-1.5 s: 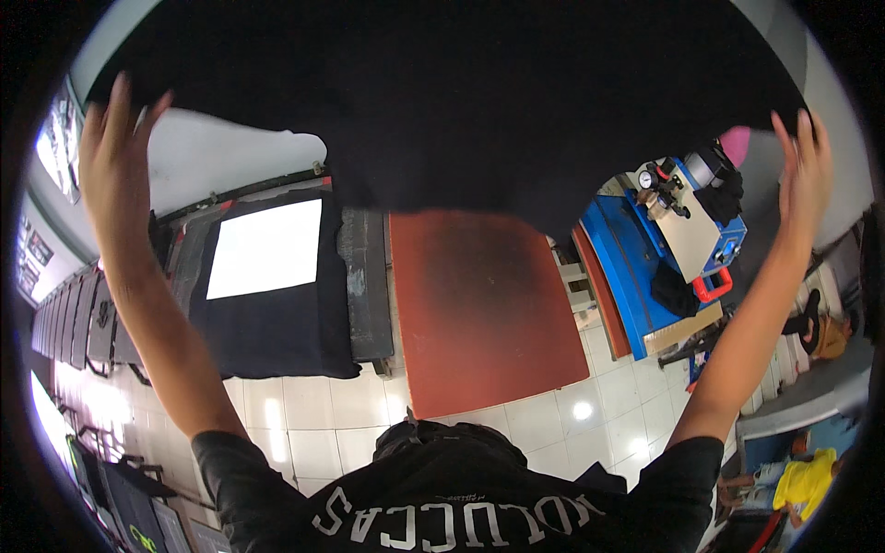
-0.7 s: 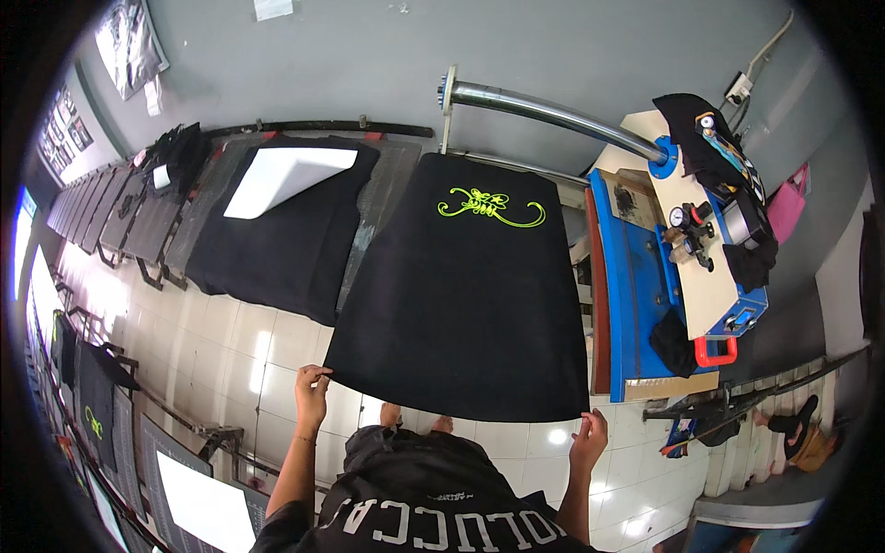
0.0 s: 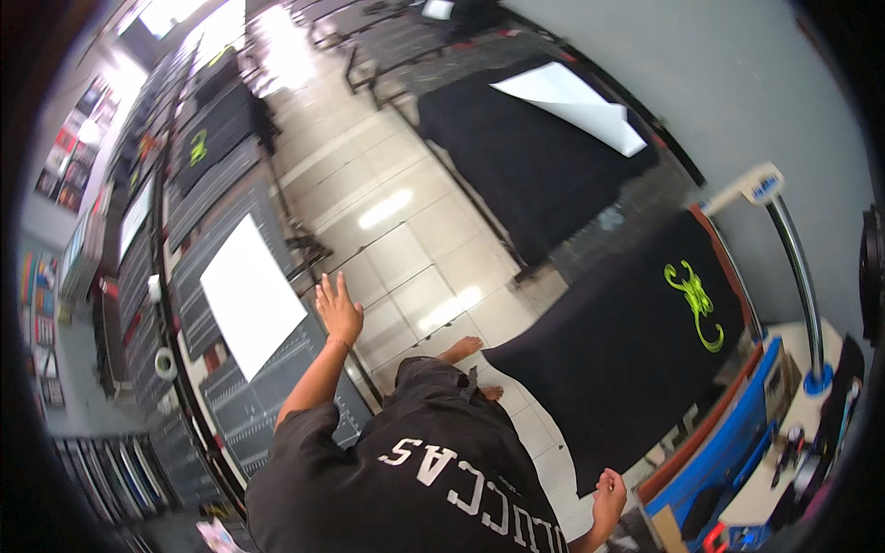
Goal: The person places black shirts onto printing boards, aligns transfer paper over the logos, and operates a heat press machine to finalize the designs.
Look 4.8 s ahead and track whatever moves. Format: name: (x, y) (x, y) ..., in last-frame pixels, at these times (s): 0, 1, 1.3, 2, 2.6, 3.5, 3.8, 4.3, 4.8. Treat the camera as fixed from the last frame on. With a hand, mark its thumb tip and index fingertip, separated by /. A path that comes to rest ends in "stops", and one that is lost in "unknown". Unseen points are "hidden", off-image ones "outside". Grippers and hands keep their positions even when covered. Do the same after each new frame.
white transfer paper sheet: (252, 294) (338, 165) (617, 222) (661, 293) (679, 335) (679, 335) (679, 335) (679, 335) hidden
white transfer paper sheet: (570, 104) (570, 104) (570, 104) (570, 104) (570, 104) (570, 104) (570, 104) (570, 104) (656, 220)
left hand: (356, 305)/(340, 273) (372, 208)/(369, 186) (634, 309)/(658, 307) (635, 305)/(655, 313) (625, 325)/(647, 306) (684, 536)/(722, 510) (682, 539)/(717, 515) (539, 427)/(543, 411) (571, 358)/(573, 342)
right hand: (604, 476)/(605, 473) (554, 443)/(562, 433) (586, 470)/(596, 459) (689, 547)/(700, 549) (708, 518)/(712, 530) (716, 548)/(731, 549) (720, 546)/(736, 546) (720, 510)/(729, 502) (616, 232)/(627, 220)

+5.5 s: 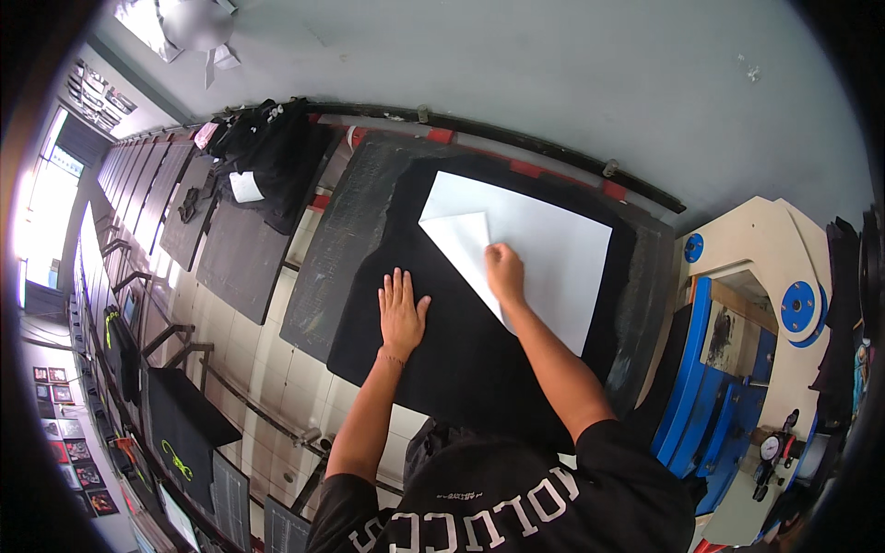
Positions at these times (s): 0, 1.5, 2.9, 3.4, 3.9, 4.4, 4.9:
white transfer paper sheet: (528, 256) (433, 285) (385, 283) (384, 279) (380, 288) stops
left hand: (426, 298)/(405, 273) (349, 349)/(355, 338) (334, 369)/(351, 366) (332, 369)/(347, 369) (330, 378)/(343, 377) (331, 381)/(346, 378) (341, 368)/(353, 366)
right hand: (489, 247)/(490, 250) (431, 396)/(429, 374) (573, 338)/(587, 321) unknown

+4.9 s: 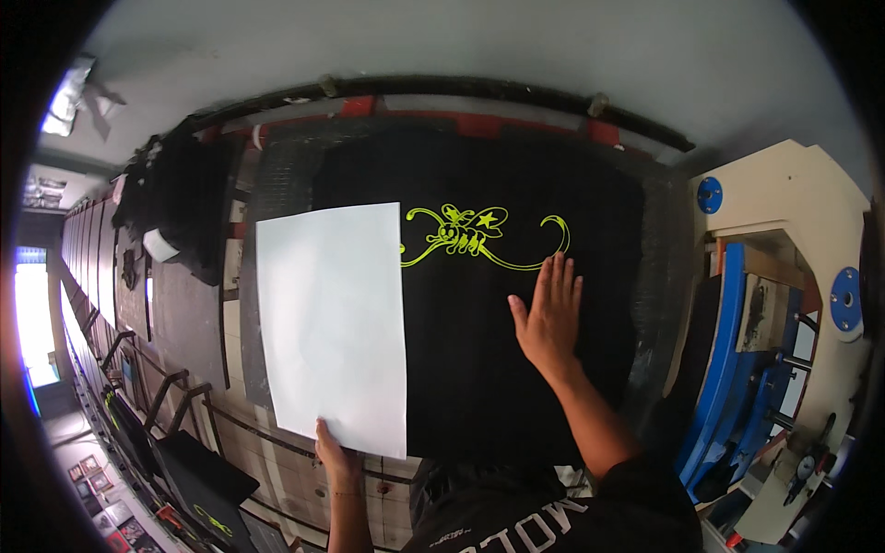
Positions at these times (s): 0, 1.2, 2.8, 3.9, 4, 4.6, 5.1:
black shirt with neon bee logo: (687, 380) (687, 380) (687, 380) (641, 446) (640, 446) (641, 438) (616, 443)
white transfer paper sheet: (335, 325) outside hidden hidden hidden hidden hidden
blue and cream heat press head with red handle: (781, 408) (781, 408) (769, 378) (775, 407) (775, 409) (774, 412) (785, 397)
left hand: (318, 420)/(332, 411) outside (574, 480)/(573, 463) (591, 495)/(589, 489) (590, 494)/(588, 489) (570, 495)/(563, 488) (486, 498)/(490, 485)
right hand: (513, 295)/(551, 258) (443, 461)/(444, 429) (754, 517)/(746, 507) (748, 531)/(746, 512) (748, 531)/(746, 512) (753, 521)/(751, 503) (766, 498)/(763, 486)

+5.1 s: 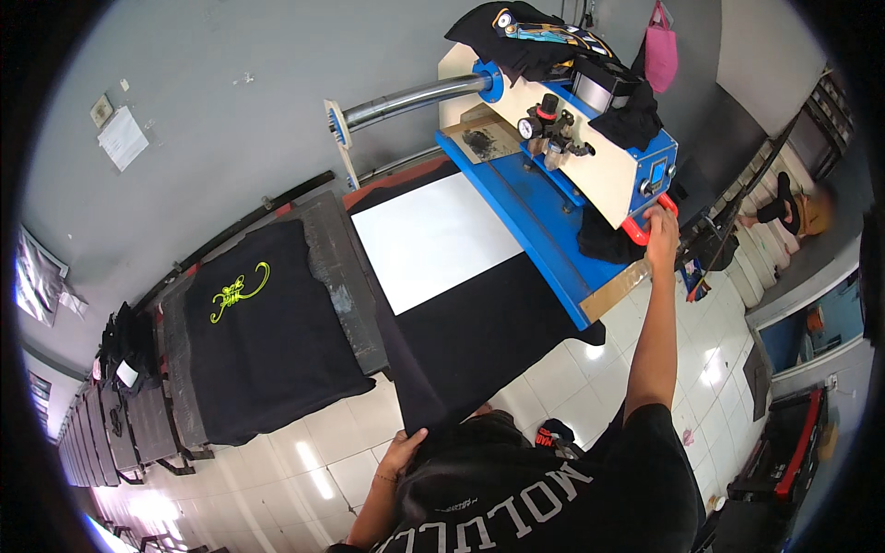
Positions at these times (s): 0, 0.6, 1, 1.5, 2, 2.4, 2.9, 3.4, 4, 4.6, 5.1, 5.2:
black shirt with neon bee logo: (463, 301) (417, 320) (407, 325) (356, 358) (214, 313) (143, 282) (236, 356) (248, 362) stops
white transfer paper sheet: (436, 242) (436, 242) (436, 242) (388, 271) (328, 278) (287, 283) (244, 288) (243, 300) (233, 311) stops
blue and cream heat press head with red handle: (570, 166) (576, 154) (581, 146) stops
left hand: (426, 429)/(430, 425) (348, 456)/(356, 452) (339, 452)/(345, 454) (226, 441)/(216, 428) (85, 332)/(92, 327) (77, 363)/(82, 352) (201, 437)/(210, 438) (215, 446)/(223, 448) (214, 443)/(207, 438) (216, 309)/(211, 298) (195, 293)/(189, 285) (182, 305)/(173, 299)
right hand: (658, 211)/(650, 216) (622, 226)/(641, 213) (547, 323)/(541, 325) (578, 260)/(574, 231) (211, 150)/(223, 145) (164, 220)/(177, 205) (325, 375)/(328, 373) (337, 385)/(341, 386) (321, 389)/(330, 378) (236, 297)/(236, 279) (250, 249)/(251, 234) (258, 242)/(261, 224)

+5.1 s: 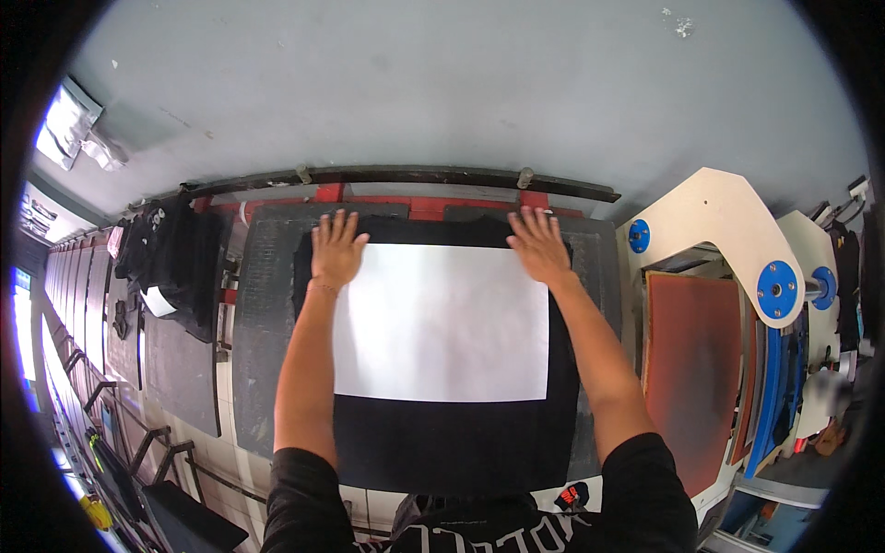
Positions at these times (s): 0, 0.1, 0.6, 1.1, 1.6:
left hand: (360, 238)/(348, 216) (329, 250)/(311, 228) (295, 452)/(274, 438) (516, 502)/(520, 492) outside
right hand: (515, 238)/(520, 213) (542, 243)/(557, 219) (563, 488)/(590, 474) outside outside

